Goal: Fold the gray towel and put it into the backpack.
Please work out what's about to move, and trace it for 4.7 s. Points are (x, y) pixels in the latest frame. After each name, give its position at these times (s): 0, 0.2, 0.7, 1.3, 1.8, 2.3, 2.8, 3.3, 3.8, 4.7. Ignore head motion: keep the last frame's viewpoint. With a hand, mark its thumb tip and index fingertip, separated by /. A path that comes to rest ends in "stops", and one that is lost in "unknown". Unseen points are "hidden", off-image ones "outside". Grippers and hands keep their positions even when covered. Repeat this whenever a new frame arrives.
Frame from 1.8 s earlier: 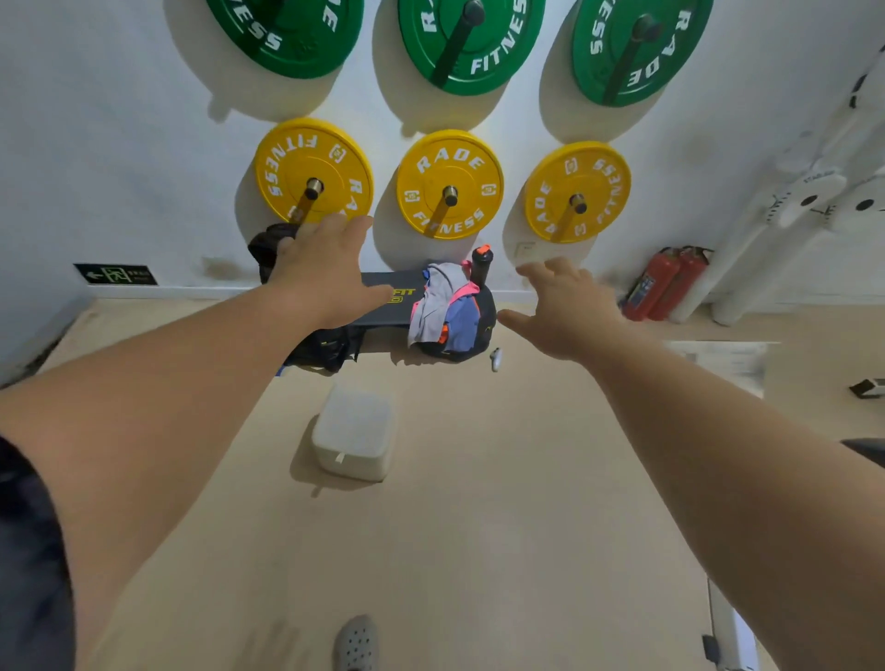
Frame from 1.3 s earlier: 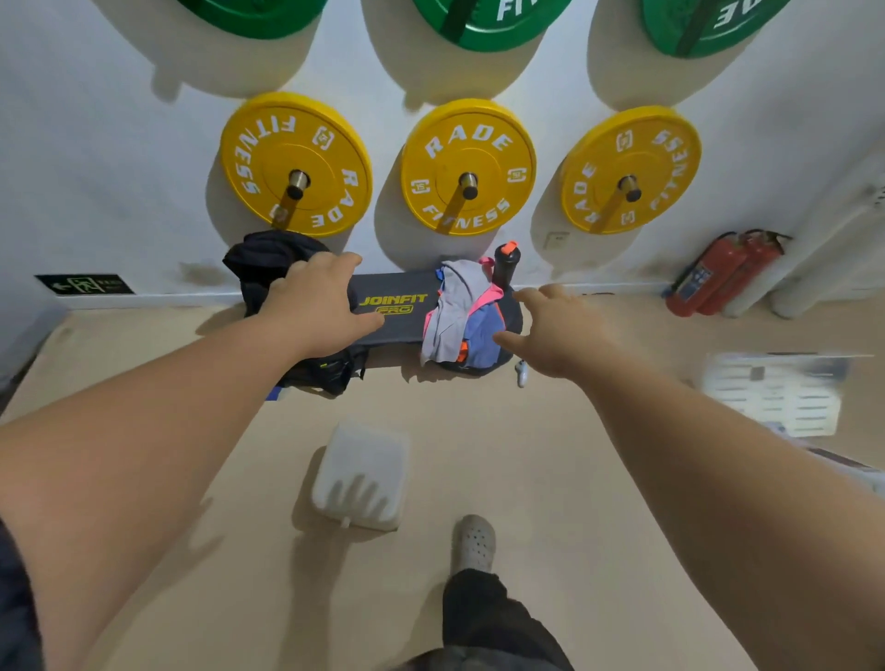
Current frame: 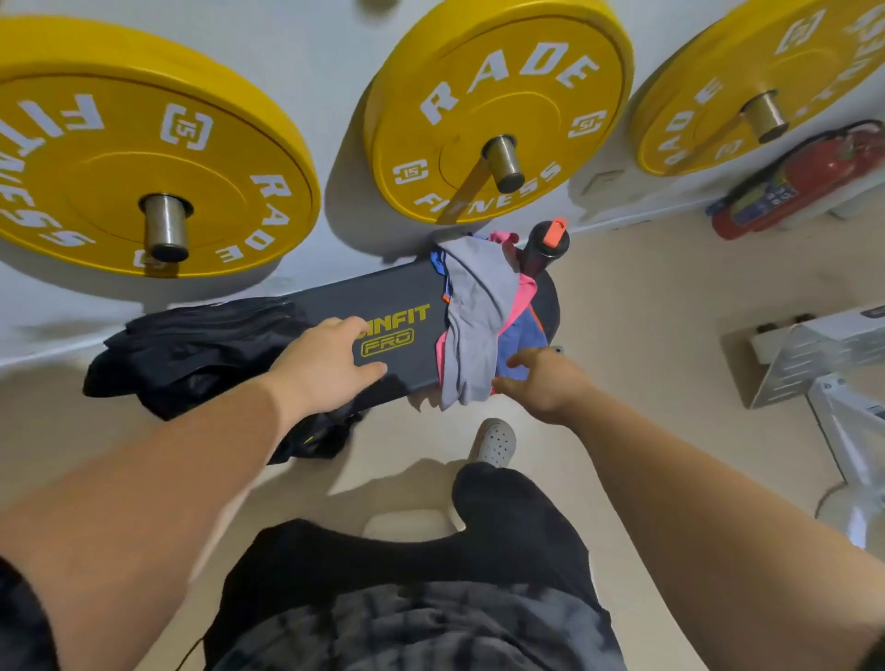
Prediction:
gray towel: (473, 317) (473, 317) (473, 317) (475, 322) (470, 337) (463, 367) (433, 350) (436, 365) (437, 410) (423, 326)
left hand: (385, 362)/(369, 326) (421, 332)/(406, 302) (443, 320)/(440, 295) (467, 327)/(469, 295) (462, 322)/(465, 292) (454, 329)/(451, 329) (385, 308)/(377, 318) (350, 324)/(351, 322) (364, 365)/(363, 370) (347, 287)/(344, 288)
right hand: (493, 379)/(511, 362) (502, 334)/(514, 324) (475, 312)/(490, 301) (500, 305)/(503, 309) (481, 301)/(479, 290) (464, 353)/(468, 350) (502, 364)/(512, 366) (539, 329)/(537, 333) (532, 358)/(545, 358) (493, 245)/(490, 235)

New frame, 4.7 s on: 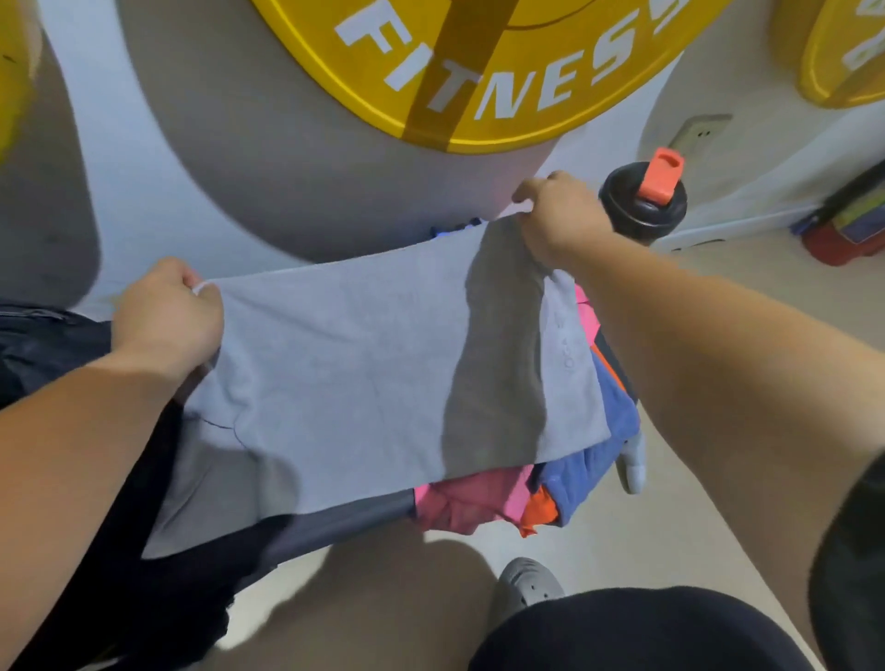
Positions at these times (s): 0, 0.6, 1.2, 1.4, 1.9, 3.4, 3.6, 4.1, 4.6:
gray towel: (380, 380) (398, 378) (413, 377) (413, 377) (419, 376) (481, 346) (478, 354) (484, 366) (478, 355)
left hand: (205, 290)/(201, 295) (275, 441)/(260, 399) (233, 462)/(246, 429) (259, 466)/(260, 425) (278, 502)/(272, 454) (518, 405)/(544, 369) (546, 407)/(546, 380) (384, 444)/(356, 464) (382, 456)/(370, 468)
right hand: (526, 210)/(517, 198) (489, 354)/(513, 302) (356, 410)/(368, 355) (348, 399)/(363, 348) (278, 413)/(280, 401) (526, 271)/(504, 238) (533, 308)/(531, 300) (420, 358)/(424, 328) (351, 368)/(375, 347)

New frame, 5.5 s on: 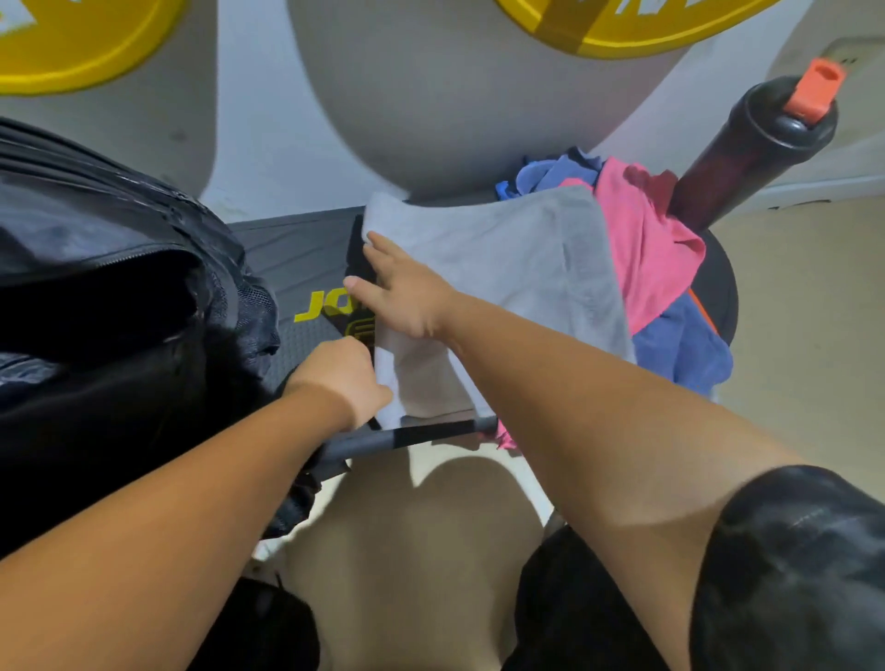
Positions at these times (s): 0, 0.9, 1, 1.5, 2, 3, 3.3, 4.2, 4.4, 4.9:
gray towel: (491, 291) (422, 321) (422, 322) (423, 324) (421, 320) (434, 317) (430, 321) (440, 323) (438, 319) (439, 334)
left hand: (378, 387)/(363, 384) (512, 411)/(499, 392) (508, 411)/(498, 394) (516, 401)/(502, 395) (499, 393)/(499, 398) (543, 376)/(543, 383) (546, 399)/(554, 389) (568, 389)/(569, 385) (548, 361)/(542, 365) (425, 303)/(386, 249)
right hand: (348, 281)/(371, 244) (508, 320)/(489, 289) (510, 312)/(487, 290) (480, 296)/(480, 264) (480, 270)/(475, 233) (509, 249)/(512, 242) (511, 275)/(513, 278) (529, 285)/(534, 284) (519, 264)/(521, 267) (499, 243)/(493, 220)

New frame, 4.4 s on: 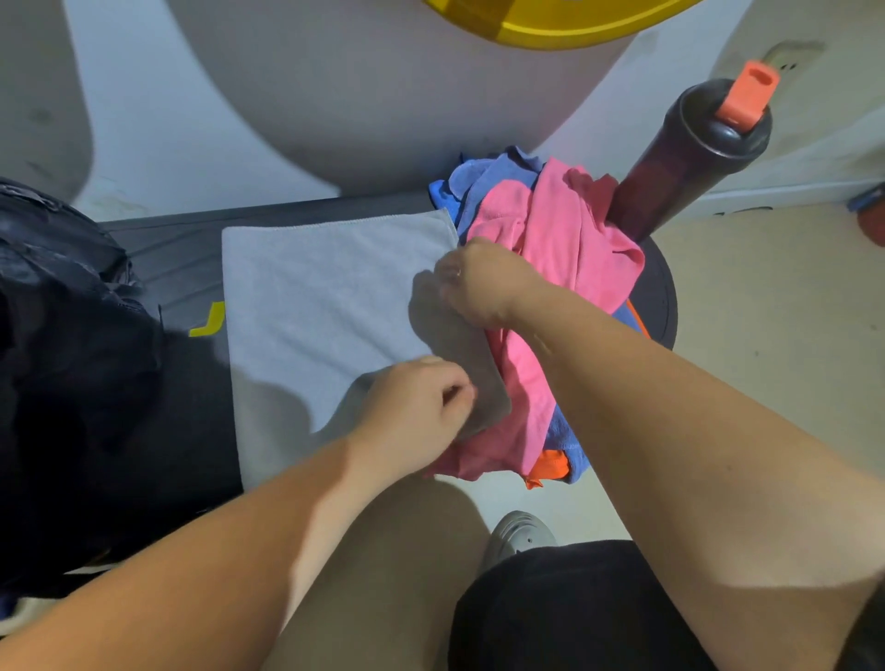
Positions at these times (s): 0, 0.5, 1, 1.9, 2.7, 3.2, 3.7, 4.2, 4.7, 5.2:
gray towel: (353, 336) (368, 349) (373, 348) (367, 354) (359, 362) (360, 373) (359, 373) (353, 375) stops
left hand: (470, 385)/(466, 389) (343, 316)/(303, 254) (339, 289)/(289, 237) (230, 249)/(251, 230) (213, 367)/(225, 373) (238, 424)/(233, 435) (207, 431)/(230, 432) (275, 394)/(259, 393) (312, 381)/(276, 317) (312, 377)/(276, 313)
right hand: (446, 274)/(451, 276) (428, 249)/(424, 222) (425, 240)/(439, 217) (434, 209)/(421, 211) (461, 332)/(450, 325) (481, 392)/(470, 385) (486, 399)/(464, 396) (403, 416)/(445, 389) (347, 376)/(374, 310) (374, 353)/(413, 292)

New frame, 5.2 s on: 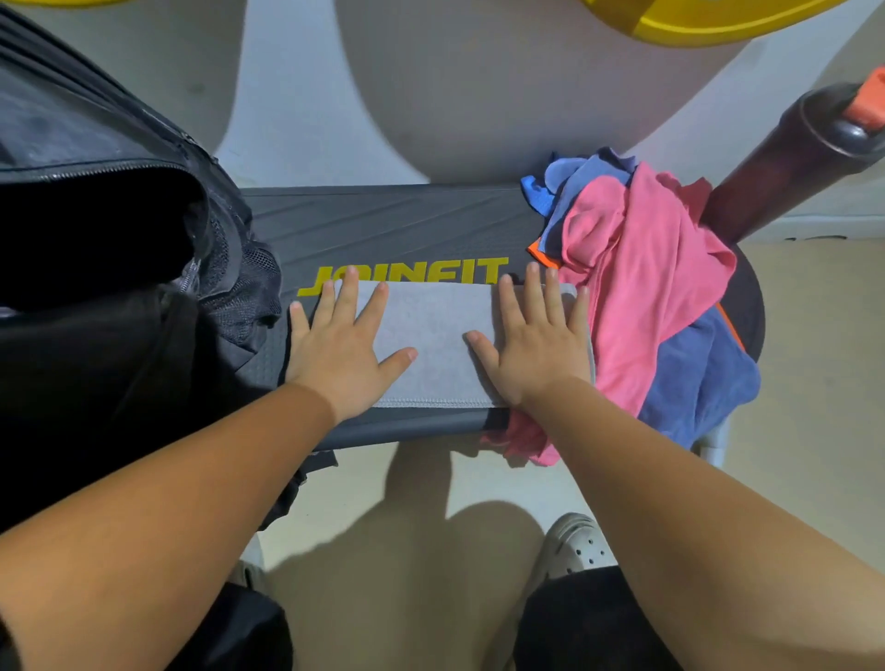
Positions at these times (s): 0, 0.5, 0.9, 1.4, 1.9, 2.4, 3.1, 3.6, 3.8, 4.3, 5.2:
gray towel: (442, 344) (442, 344) (457, 343) (536, 350) (539, 344) (530, 343) (513, 346) (492, 336) (423, 332) (409, 335) (465, 337)
left hand: (410, 344)/(380, 281) (392, 337)/(364, 282) (374, 339)/(372, 269) (547, 329)/(534, 265) (522, 306)/(526, 274) (552, 370)/(510, 293) (510, 363)/(456, 338) (467, 342)/(441, 325) (391, 303)/(389, 263) (409, 349)/(389, 276) (447, 313)/(441, 298)
right hand: (473, 326)/(510, 273) (437, 334)/(466, 285) (435, 334)/(459, 288) (594, 370)/(582, 296) (604, 363)/(541, 325) (595, 341)/(571, 327) (519, 335)/(504, 285) (516, 331)/(514, 314) (469, 379)/(491, 376) (435, 335)/(438, 249) (497, 320)/(498, 295)

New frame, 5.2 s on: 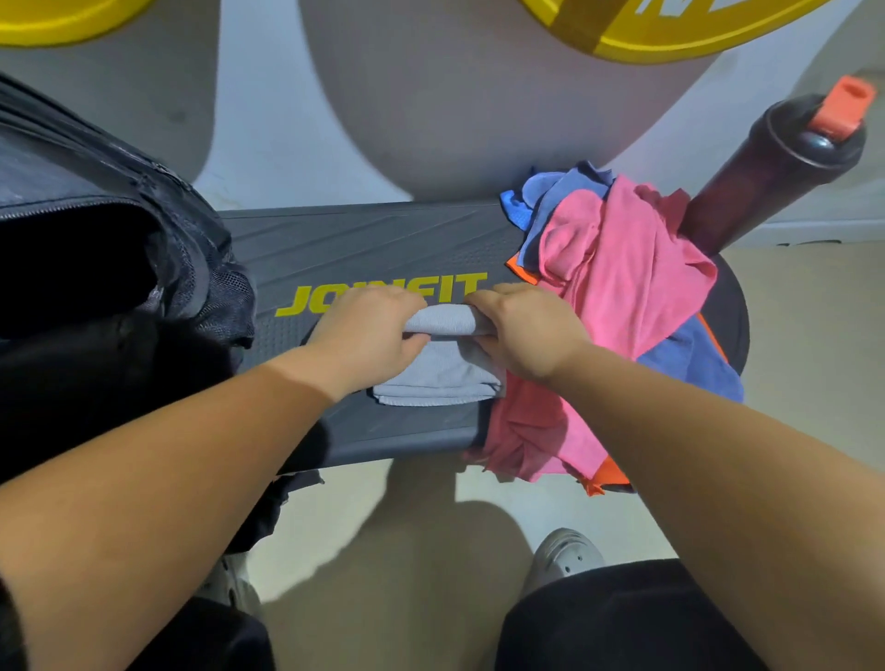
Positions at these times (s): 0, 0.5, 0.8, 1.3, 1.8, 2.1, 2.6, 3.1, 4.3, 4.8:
gray towel: (441, 354) (446, 377) (439, 377) (436, 375) (412, 387) (301, 372) outside outside (7, 328) outside
black backpack: (111, 291) (111, 291) (111, 291) (111, 291) (111, 291) (111, 291) (111, 291) outside outside outside
left hand: (422, 330)/(418, 315) (435, 353)/(432, 329) (434, 348)/(430, 304) (439, 353)/(434, 297) (409, 384)/(406, 308) (253, 383)/(282, 328) outside outside outside outside/(33, 305)
right hand: (473, 336)/(475, 310) (463, 363)/(473, 347) (453, 357)/(468, 305) (448, 354)/(460, 305) (448, 385)/(431, 288) (374, 335)/(350, 306) outside outside outside outside

